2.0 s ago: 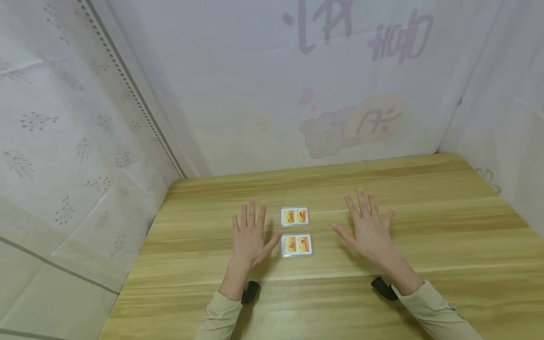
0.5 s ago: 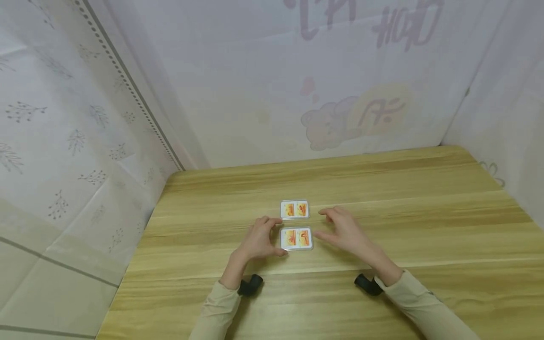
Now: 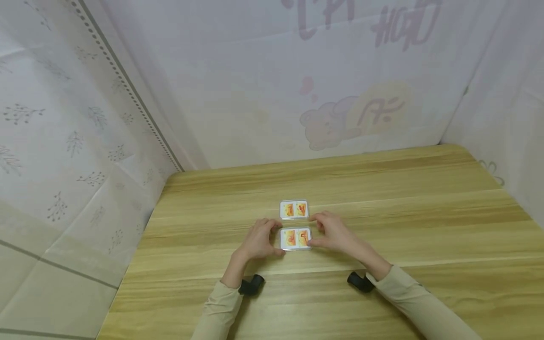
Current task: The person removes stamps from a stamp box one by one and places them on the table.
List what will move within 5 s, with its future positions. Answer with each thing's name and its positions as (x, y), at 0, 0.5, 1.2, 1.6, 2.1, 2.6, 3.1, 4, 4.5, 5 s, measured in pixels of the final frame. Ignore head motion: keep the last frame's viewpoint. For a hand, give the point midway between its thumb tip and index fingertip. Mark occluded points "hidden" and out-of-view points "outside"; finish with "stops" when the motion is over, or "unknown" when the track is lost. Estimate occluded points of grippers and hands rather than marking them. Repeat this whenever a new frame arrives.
clear plastic box lid: (296, 238) (295, 238) (295, 238) (295, 238) (295, 237) (295, 235) (301, 234) (316, 230) (325, 231) (336, 230)
right hand: (301, 234) (298, 239) (297, 241) (297, 241) (297, 240) (299, 237) (305, 234) (320, 231) (330, 231) (340, 230)

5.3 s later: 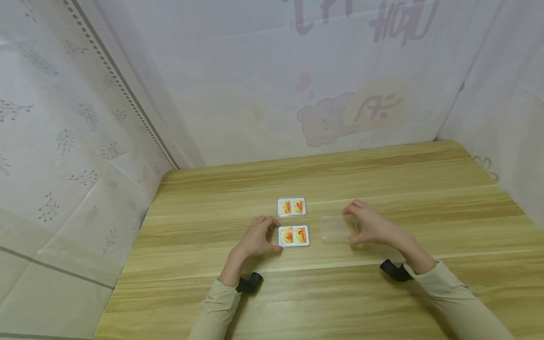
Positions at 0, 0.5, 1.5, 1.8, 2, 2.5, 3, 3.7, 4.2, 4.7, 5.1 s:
clear plastic box lid: (338, 228) (346, 228) (362, 227) (367, 227) (369, 228) (372, 229) stops
right hand: (341, 228) (349, 229) (366, 230) (370, 230) (372, 230) (375, 231) (377, 231) (378, 232) (375, 230) (363, 224) (353, 222)

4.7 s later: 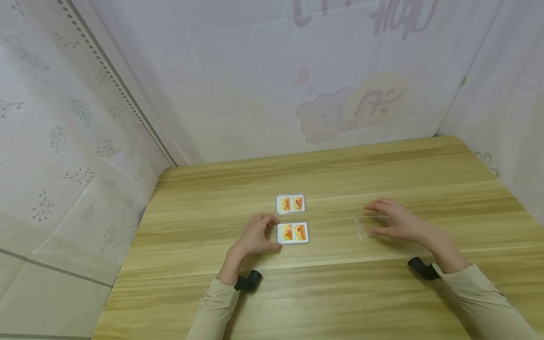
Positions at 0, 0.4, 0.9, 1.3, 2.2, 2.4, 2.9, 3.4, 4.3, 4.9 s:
right hand: (363, 221) (352, 219) (338, 218) (328, 219) (311, 221) (308, 222) (301, 224) (294, 228) stops

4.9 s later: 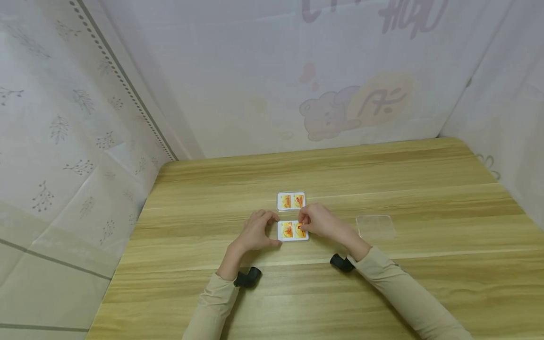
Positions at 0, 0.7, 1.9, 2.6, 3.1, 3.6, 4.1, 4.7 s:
yellow and red stamp: (302, 230) (301, 231) (301, 230) (300, 230) (302, 230) (305, 229) (310, 228) (318, 230)
right hand: (294, 228) (295, 228) (295, 226) (294, 225) (295, 222) (299, 222) (303, 221) (312, 222)

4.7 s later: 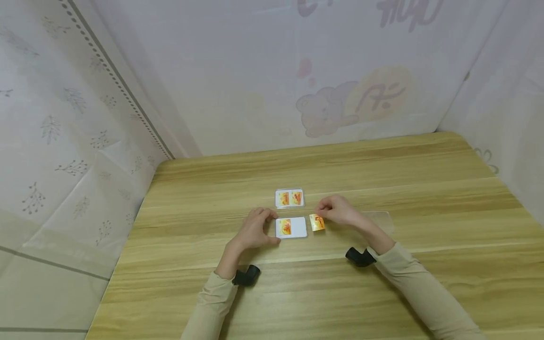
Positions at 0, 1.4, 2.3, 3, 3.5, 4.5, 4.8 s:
yellow and red stamp: (317, 222) (340, 221) stops
right hand: (311, 215) (335, 213) (337, 215) (338, 213) (319, 209) (304, 210) (298, 211)

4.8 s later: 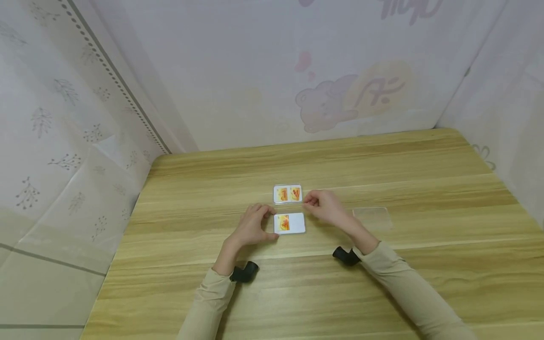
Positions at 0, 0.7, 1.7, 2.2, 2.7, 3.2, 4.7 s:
right hand: (297, 207) (288, 210) (279, 219) (277, 221) (278, 221) (279, 220) (280, 215)

